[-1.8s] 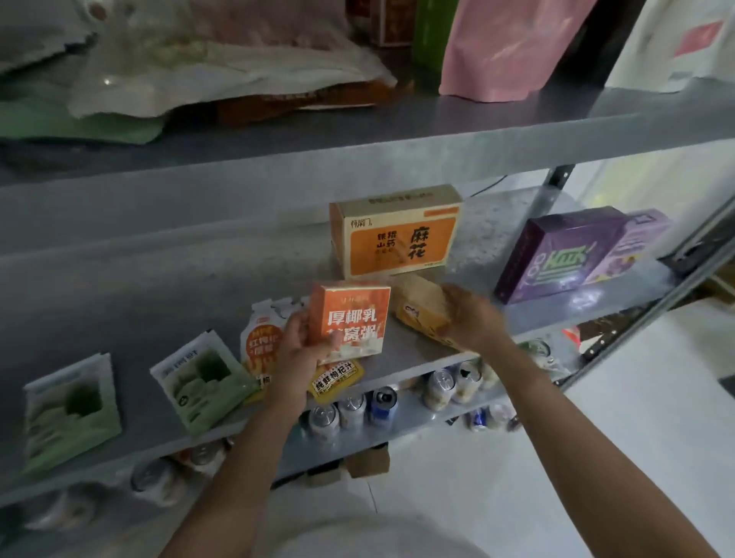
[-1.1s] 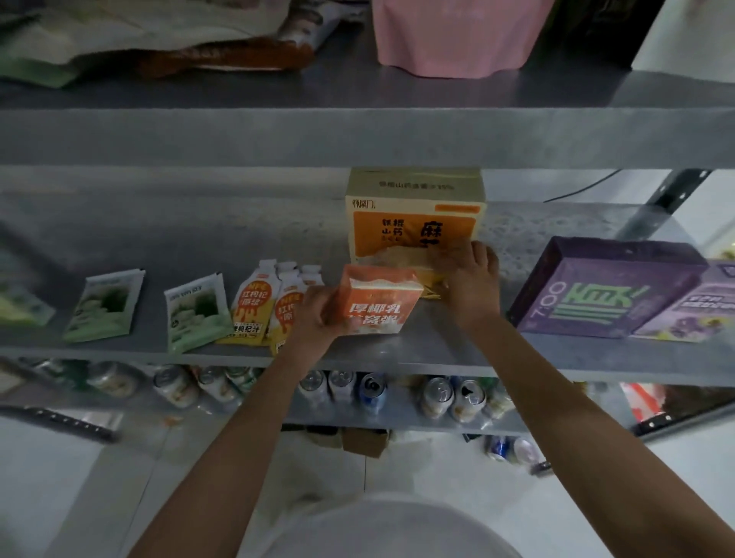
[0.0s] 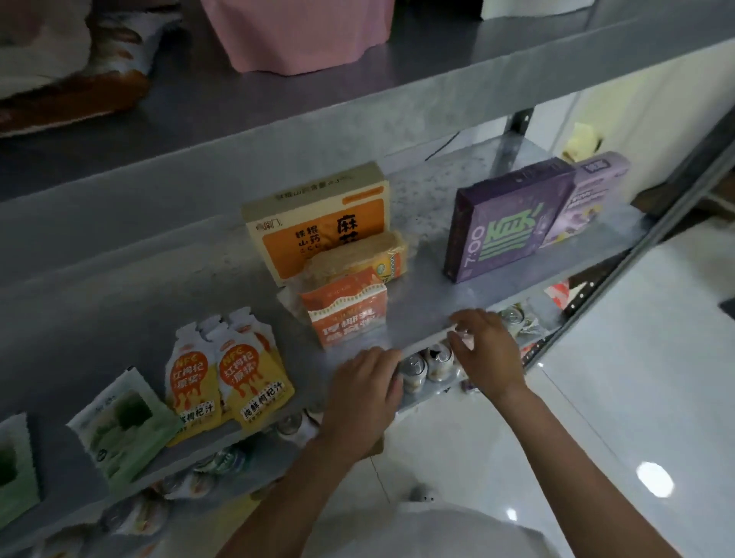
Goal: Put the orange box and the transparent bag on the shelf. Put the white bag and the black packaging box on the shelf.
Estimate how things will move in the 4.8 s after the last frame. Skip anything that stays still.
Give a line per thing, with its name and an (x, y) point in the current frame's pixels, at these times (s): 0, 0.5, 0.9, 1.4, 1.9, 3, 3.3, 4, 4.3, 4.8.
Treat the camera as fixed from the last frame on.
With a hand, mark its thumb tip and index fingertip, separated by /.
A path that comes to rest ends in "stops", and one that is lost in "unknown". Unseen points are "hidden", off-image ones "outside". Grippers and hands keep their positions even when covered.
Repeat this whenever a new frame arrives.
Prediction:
left hand: (400, 372)/(399, 359) (472, 529)/(497, 498) outside unknown
right hand: (453, 337)/(450, 323) outside unknown

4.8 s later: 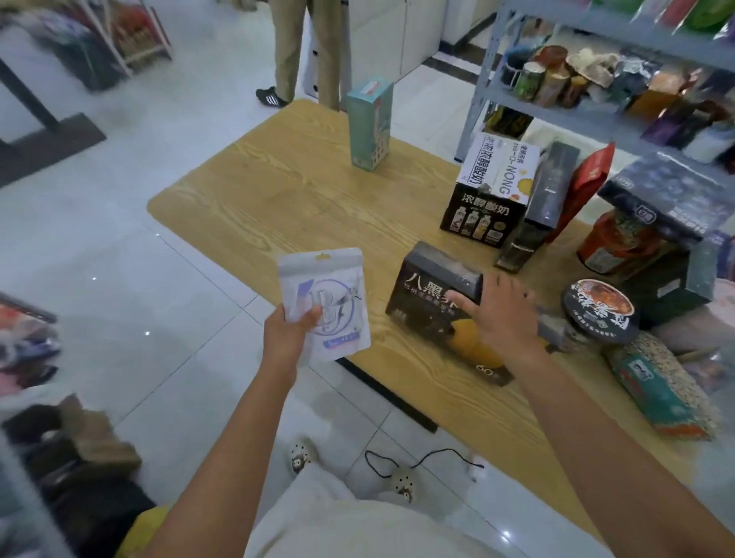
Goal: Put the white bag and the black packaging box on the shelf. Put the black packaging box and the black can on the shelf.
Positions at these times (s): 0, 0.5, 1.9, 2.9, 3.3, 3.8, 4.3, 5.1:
white pouch with purple print: (325, 305) (29, 326) outside outside outside outside outside hidden
black packaging box with walnut picture: (465, 316) (201, 251) outside outside outside outside outside hidden
left hand: (321, 305)/(314, 302) (21, 330)/(14, 331) outside outside outside outside outside (76, 238)/(76, 218)
right hand: (449, 291)/(486, 283) (154, 239)/(202, 213) outside outside outside outside outside (211, 220)/(226, 212)

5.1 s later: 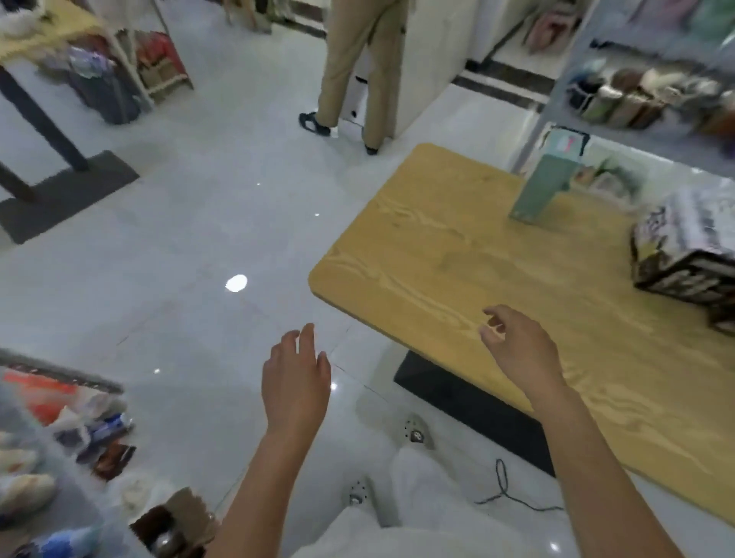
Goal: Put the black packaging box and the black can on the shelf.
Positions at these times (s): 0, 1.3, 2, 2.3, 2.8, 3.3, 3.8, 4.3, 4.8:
black packaging box with walnut picture: hidden (724, 257) (724, 257) (719, 260) (710, 325) (653, 361) (614, 347) (634, 352) (615, 346)
left hand: (320, 358)/(308, 331) outside outside outside outside outside outside outside (723, 362)/(733, 318)
right hand: (481, 324)/(482, 309) outside outside outside outside outside outside outside outside

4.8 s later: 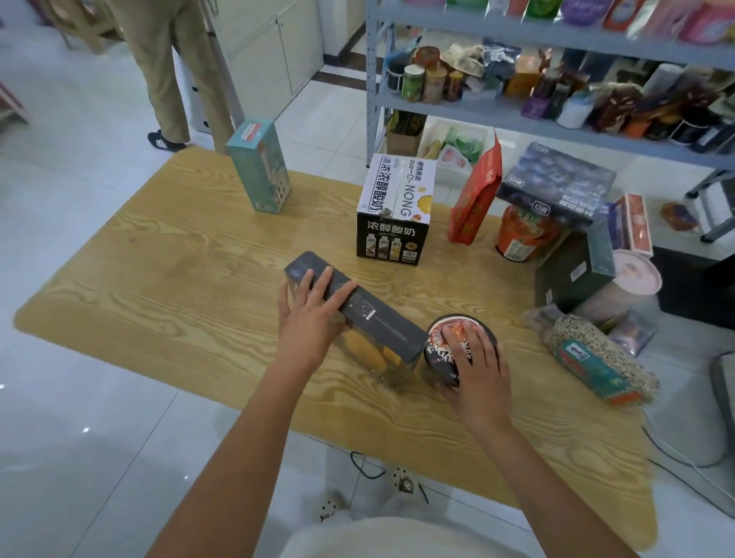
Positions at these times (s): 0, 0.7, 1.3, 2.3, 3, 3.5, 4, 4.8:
black packaging box with walnut picture: (354, 316) (348, 307) (197, 346) hidden hidden hidden hidden hidden
black can with printed lid: (459, 351) (463, 325) (351, 328) outside hidden hidden hidden hidden
left hand: (352, 319)/(353, 276) (311, 327)/(282, 284) (134, 350)/(94, 366) unknown
right hand: (438, 391)/(448, 330) (442, 358)/(468, 307) (343, 331)/(349, 294) outside unknown

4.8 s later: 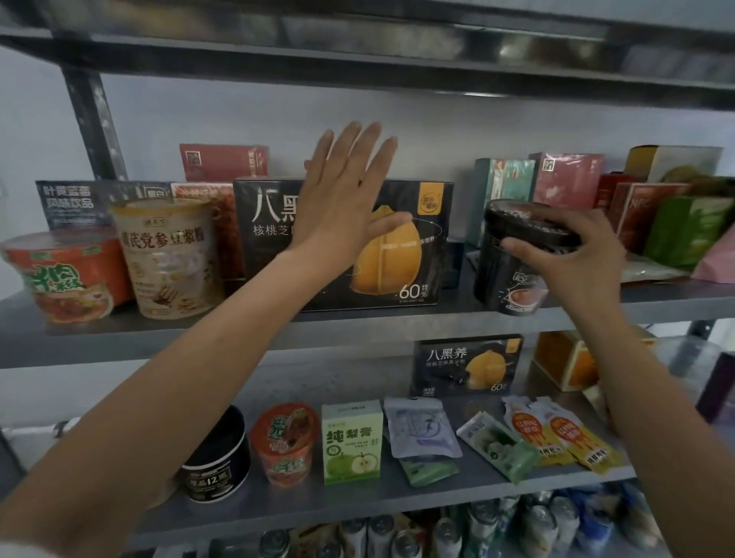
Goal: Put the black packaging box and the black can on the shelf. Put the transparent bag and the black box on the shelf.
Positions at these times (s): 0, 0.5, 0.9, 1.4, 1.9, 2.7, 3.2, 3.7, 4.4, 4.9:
black packaging box with walnut picture: (342, 244) (341, 244) (340, 244) (345, 279) stops
black can with printed lid: (523, 258) (478, 260) stops
left hand: (407, 210)/(387, 138) (411, 220)/(370, 177) (411, 220)/(371, 177) (450, 314)/(436, 276) outside outside unknown
right hand: (506, 242)/(536, 208) (457, 234)/(483, 215) (451, 234)/(478, 211) (572, 325)/(596, 302) outside unknown

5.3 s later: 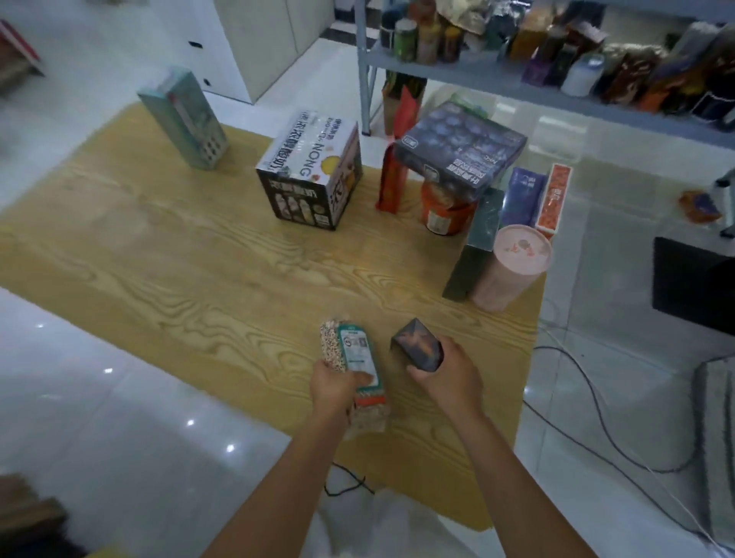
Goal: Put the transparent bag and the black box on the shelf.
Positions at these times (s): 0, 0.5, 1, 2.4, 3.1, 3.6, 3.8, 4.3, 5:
transparent grain bag with teal label: (355, 373) outside outside outside outside outside outside outside outside
small glossy black box: (417, 347) (29, 383) outside outside outside outside outside outside outside
left hand: (371, 379)/(346, 369) outside outside outside outside outside outside outside outside
right hand: (405, 365)/(430, 339) (31, 400)/(63, 356) outside outside outside outside outside outside outside

